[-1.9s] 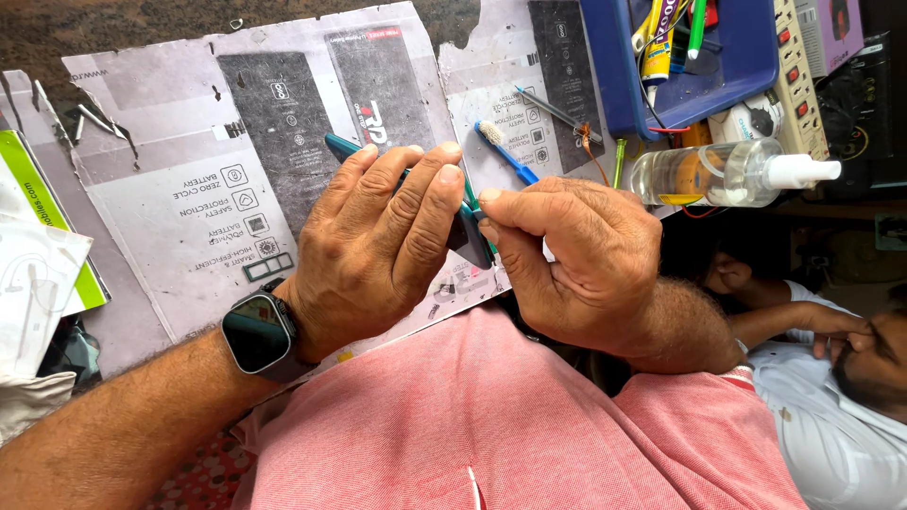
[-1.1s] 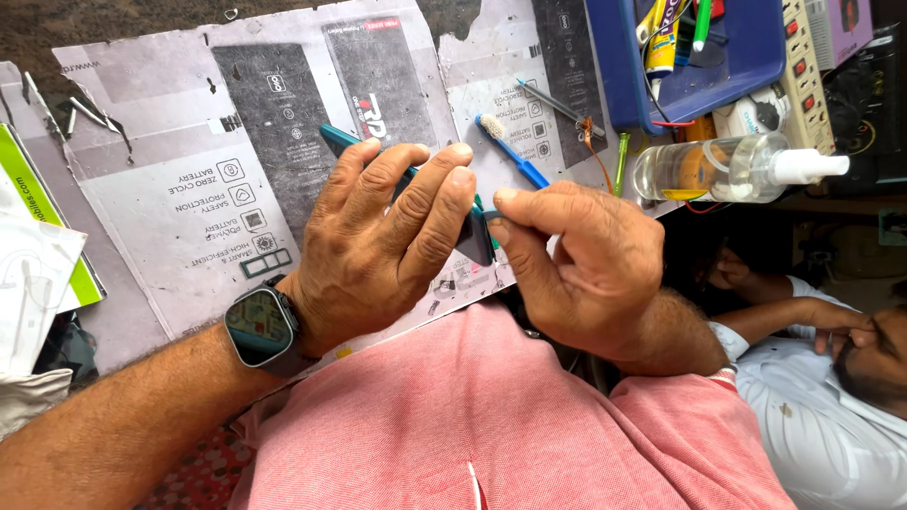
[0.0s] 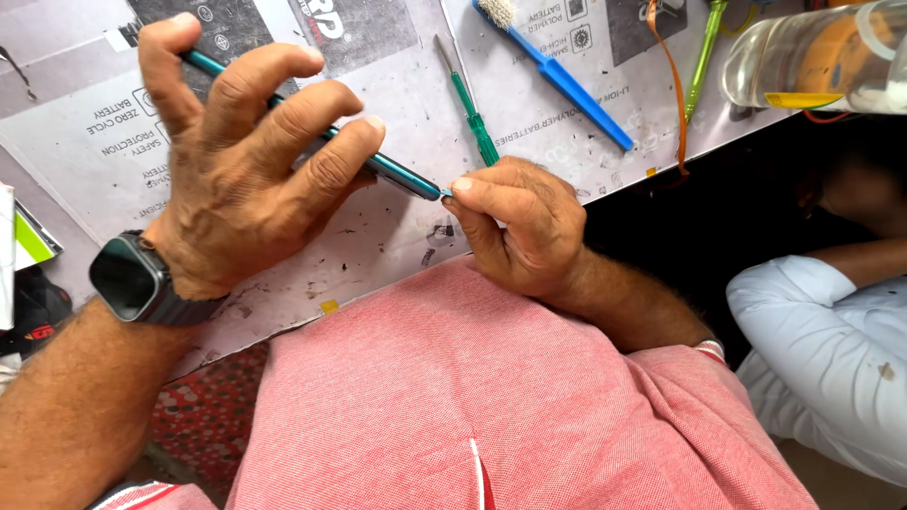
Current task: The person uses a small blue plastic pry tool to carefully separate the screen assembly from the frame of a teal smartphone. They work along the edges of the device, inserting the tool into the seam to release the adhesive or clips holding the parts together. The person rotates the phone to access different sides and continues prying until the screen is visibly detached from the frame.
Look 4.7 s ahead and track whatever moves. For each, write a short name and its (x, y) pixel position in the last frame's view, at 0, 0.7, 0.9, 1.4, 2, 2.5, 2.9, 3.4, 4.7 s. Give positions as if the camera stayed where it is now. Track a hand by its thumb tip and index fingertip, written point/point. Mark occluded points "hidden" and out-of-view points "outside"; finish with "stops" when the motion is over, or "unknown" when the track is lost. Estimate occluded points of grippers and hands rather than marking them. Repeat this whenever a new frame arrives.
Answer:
teal smartphone: (312, 125) (280, 154) (303, 157) (355, 156) (341, 175) (354, 195) (353, 223) (367, 236) (367, 245)
small blue plastic pry pick: (448, 193) (427, 187) (420, 182) (427, 117) (399, 93) (439, 96) (417, 155) (402, 181) (384, 178)
left hand: (341, 158)/(358, 139) (334, 158)/(320, 154) (340, 154)/(323, 149) (390, 193)/(390, 43) (427, 212)/(335, 68) (409, 235)/(328, 119) (422, 219)/(322, 149) (416, 230)/(329, 187) (433, 262)/(339, 177)
right hand: (445, 198)/(462, 183) (425, 192)/(440, 178) (416, 192)/(430, 174) (433, 130)/(412, 128) (400, 114)/(349, 45) (444, 108)/(432, 61) (440, 163)/(432, 139) (405, 201)/(394, 145) (398, 192)/(395, 179)

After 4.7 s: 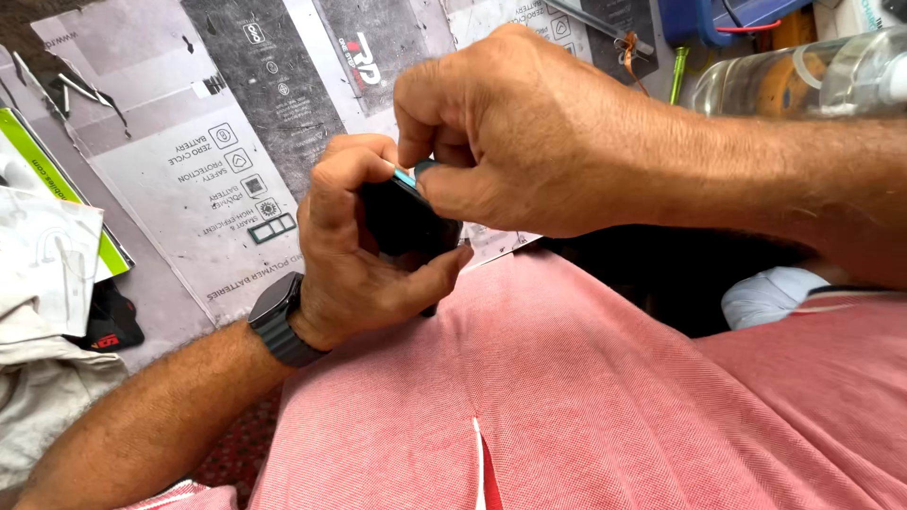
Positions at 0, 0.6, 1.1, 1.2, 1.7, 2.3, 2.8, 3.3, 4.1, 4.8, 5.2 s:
teal smartphone: (408, 231) (410, 236) (416, 238) (415, 238) (418, 235) (420, 233) (411, 224) (406, 226) (408, 216) (404, 210) (409, 215)
small blue plastic pry pick: (424, 170) (449, 180) (455, 191) (455, 190) (458, 185) (457, 179) (463, 154) (458, 138) (467, 160) stops
left hand: (463, 251)/(388, 170) (471, 246)/(396, 173) (473, 253)/(396, 178) (473, 251)/(398, 178) (470, 244)/(401, 177) (468, 241)/(403, 175) (456, 231)/(384, 152) (390, 168)/(391, 133) (385, 148)/(385, 121) (380, 149)/(378, 124) (367, 143)/(382, 123)
right hand: (435, 180)/(432, 171) (463, 185)/(456, 170) (469, 198)/(466, 185) (463, 197)/(464, 185) (469, 183)/(459, 176) (462, 184)/(455, 169) (458, 156)/(456, 143) (460, 132)/(457, 122) (462, 144)/(454, 164) (467, 140)/(452, 162) (469, 143)/(459, 161)

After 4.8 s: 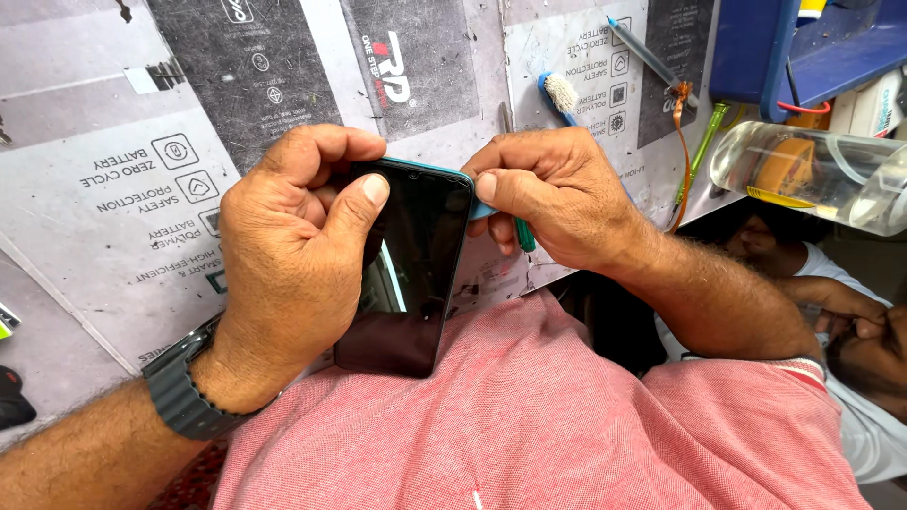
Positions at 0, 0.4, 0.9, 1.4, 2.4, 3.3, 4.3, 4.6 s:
teal smartphone: (405, 266) (411, 274) (405, 260) (403, 261) (403, 260) (400, 244) (400, 232) (398, 231)
small blue plastic pry pick: (482, 203) (482, 207) (575, 144) (578, 136) (584, 114) stops
left hand: (379, 183)/(379, 148) (365, 175)/(386, 148) (349, 166)/(366, 138) (340, 168)/(354, 128) (329, 169)/(359, 127) (336, 175)/(363, 138) (339, 170)/(363, 155) (339, 162)/(362, 146)
right hand: (486, 180)/(458, 194) (487, 182)/(467, 195) (584, 133)/(590, 110) (498, 209)/(505, 133) (473, 197)/(449, 165) (468, 200)/(451, 168) (465, 158)/(459, 173) (461, 219)/(454, 154)

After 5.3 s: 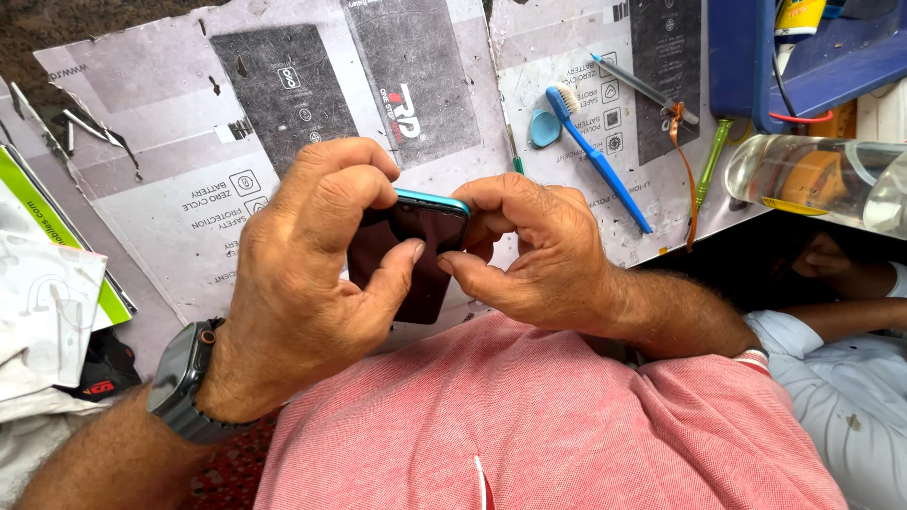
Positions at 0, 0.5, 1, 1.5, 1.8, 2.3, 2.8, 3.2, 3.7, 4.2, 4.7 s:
teal smartphone: (408, 255) (407, 251) (398, 258) (417, 256) (423, 257) (419, 239) (419, 240) (422, 244) (424, 247) (423, 247) (424, 257)
small blue plastic pry pick: (546, 129) (546, 129) (546, 129) (534, 119) (527, 141) (455, 184) (437, 188) (447, 193) (451, 199) (452, 202) (465, 210)
blue toothbrush: (597, 159) (597, 159) (584, 138) (597, 146) stops
left hand: (420, 246)/(387, 192) (454, 268)/(387, 173) (445, 284)/(387, 181) (454, 278)/(395, 176) (456, 278)/(403, 179) (432, 255)/(392, 159) (425, 248)/(409, 159) (419, 254)/(407, 159) (420, 264)/(417, 166) (422, 264)/(419, 167) (424, 269)/(431, 181)
right hand: (447, 261)/(453, 202) (438, 265)/(439, 203) (571, 133)/(581, 108) (531, 137)/(537, 101) (527, 159)/(553, 142) (453, 198)/(459, 161) (444, 195)/(452, 175) (451, 196)/(457, 181) (455, 202)/(461, 183) (451, 206)/(458, 190) (461, 216)/(468, 198)

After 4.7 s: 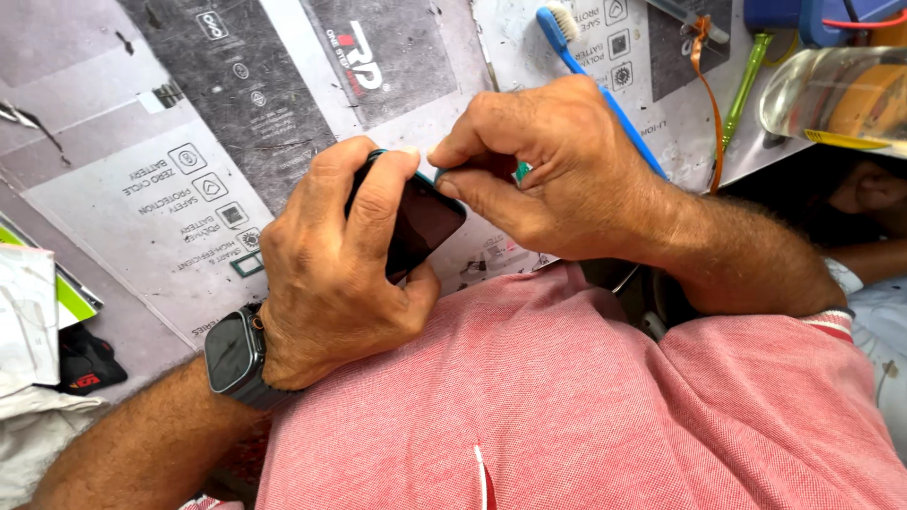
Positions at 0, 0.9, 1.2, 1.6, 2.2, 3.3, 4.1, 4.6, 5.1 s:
teal smartphone: (412, 229) (398, 247) (394, 256) (397, 257) (397, 259) (399, 263) (398, 265) (395, 263) (385, 262)
small blue plastic pry pick: (439, 176) (435, 185) (427, 187) (437, 189) (445, 193) (448, 198) (450, 193) (460, 187) (453, 184)
left hand: (417, 242)/(409, 146) (440, 266)/(379, 163) (409, 233)/(373, 184) (400, 234)/(379, 194) (399, 237)/(379, 194) (400, 242)/(380, 198) (405, 250)/(382, 202) (403, 248)/(378, 202) (393, 241)/(357, 203)
right hand: (448, 182)/(453, 162) (441, 182)/(436, 167) (438, 188)/(426, 171) (443, 190)/(439, 176) (454, 190)/(451, 178) (454, 206)/(458, 187) (459, 197)/(457, 180) (455, 202)/(456, 172) (446, 200)/(448, 173)

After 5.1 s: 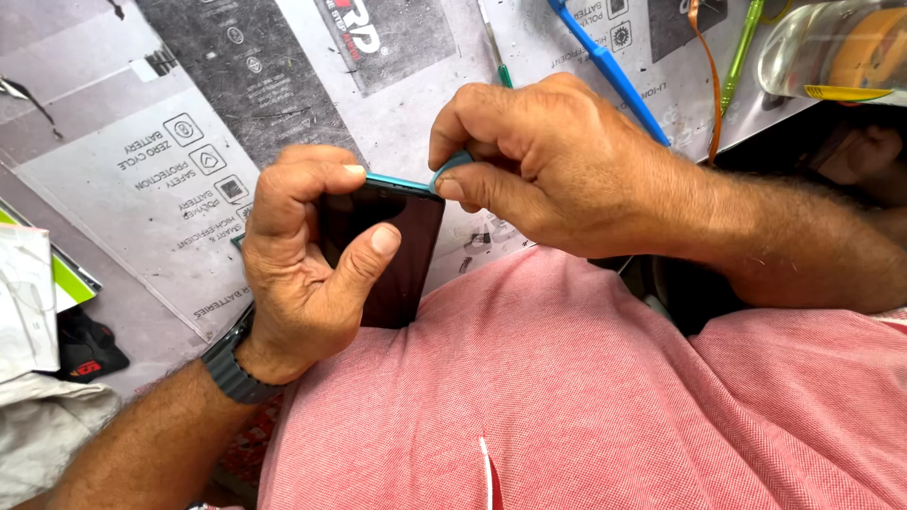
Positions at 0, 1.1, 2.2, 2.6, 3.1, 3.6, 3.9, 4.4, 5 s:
small blue plastic pry pick: (451, 170) (432, 170) (438, 197) (429, 190) (418, 183) (431, 174) (430, 181) (437, 177) (433, 190)
left hand: (391, 231)/(353, 193) (373, 218)/(333, 189) (380, 240)/(338, 210) (391, 242)/(354, 210) (398, 243)/(368, 208) (403, 243)/(374, 206) (395, 242)/(363, 201) (396, 241)/(363, 203) (419, 232)/(399, 212)
right hand: (444, 188)/(445, 159) (437, 190)/(441, 184) (436, 212)/(437, 206) (424, 221)/(459, 203) (422, 196)/(453, 192) (430, 187)/(457, 194) (432, 192)/(459, 189) (438, 191)/(454, 190) (435, 202)/(460, 201)

